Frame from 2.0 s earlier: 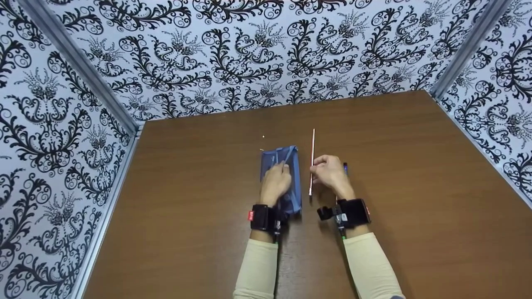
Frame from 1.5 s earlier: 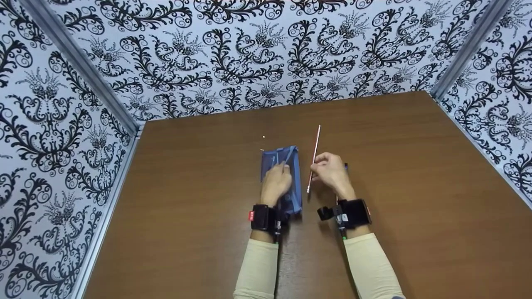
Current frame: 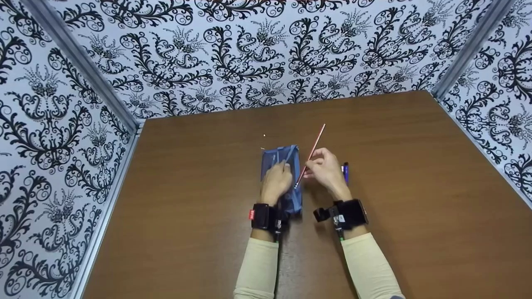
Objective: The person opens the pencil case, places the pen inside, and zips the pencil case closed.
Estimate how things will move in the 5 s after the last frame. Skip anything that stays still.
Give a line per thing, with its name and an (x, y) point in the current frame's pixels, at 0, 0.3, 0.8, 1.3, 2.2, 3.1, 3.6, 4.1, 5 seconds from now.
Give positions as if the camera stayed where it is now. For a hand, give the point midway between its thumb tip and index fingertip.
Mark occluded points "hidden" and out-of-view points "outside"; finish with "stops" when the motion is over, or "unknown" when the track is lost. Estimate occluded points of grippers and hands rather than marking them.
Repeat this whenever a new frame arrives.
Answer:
red striped pencil: (310, 156) (308, 157) (307, 158) (306, 158) (304, 160) (299, 165) (299, 167) (298, 170) (296, 173)
right hand: (310, 163) (308, 164) (305, 166) (304, 168) (302, 170) (299, 176) (298, 178) stops

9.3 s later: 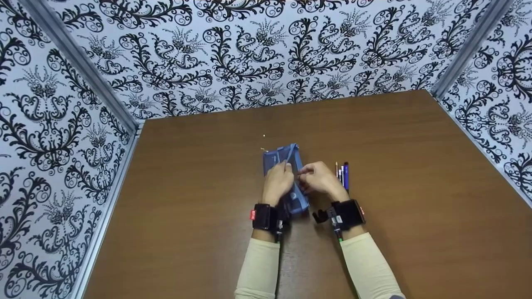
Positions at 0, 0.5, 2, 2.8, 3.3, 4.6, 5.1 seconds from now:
right hand: (301, 179) (303, 178) (317, 175) (325, 174) (330, 174) (349, 178) (351, 181)

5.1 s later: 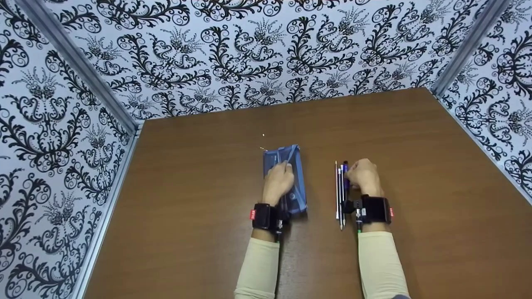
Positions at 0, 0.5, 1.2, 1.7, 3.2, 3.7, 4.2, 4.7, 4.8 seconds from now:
blue and black pen: (347, 182) (346, 181) (347, 181) (347, 179) (338, 170) (335, 169) (330, 168) stops
right hand: (350, 179) (348, 179) (348, 180) (348, 178) (340, 164) (338, 163) (334, 163) stops

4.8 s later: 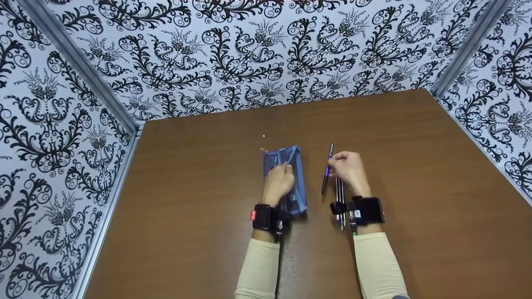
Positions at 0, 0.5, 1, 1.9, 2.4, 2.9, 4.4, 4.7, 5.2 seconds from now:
blue and black pen: (327, 169) (324, 169) (322, 168) (317, 168) (316, 169) (314, 169) (309, 171) (308, 172) (305, 172)
right hand: (331, 164) (329, 163) (326, 163) (321, 163) (320, 164) (317, 164) (313, 166) (311, 168) (308, 170)

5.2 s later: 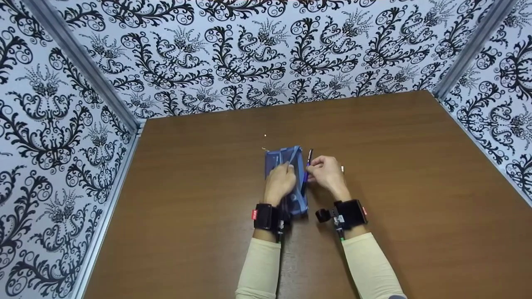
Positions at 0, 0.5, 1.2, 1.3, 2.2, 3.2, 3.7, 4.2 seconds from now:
right hand: (310, 170) (306, 174) (303, 176) (303, 176) (308, 173) (333, 169) (341, 173) (348, 178)

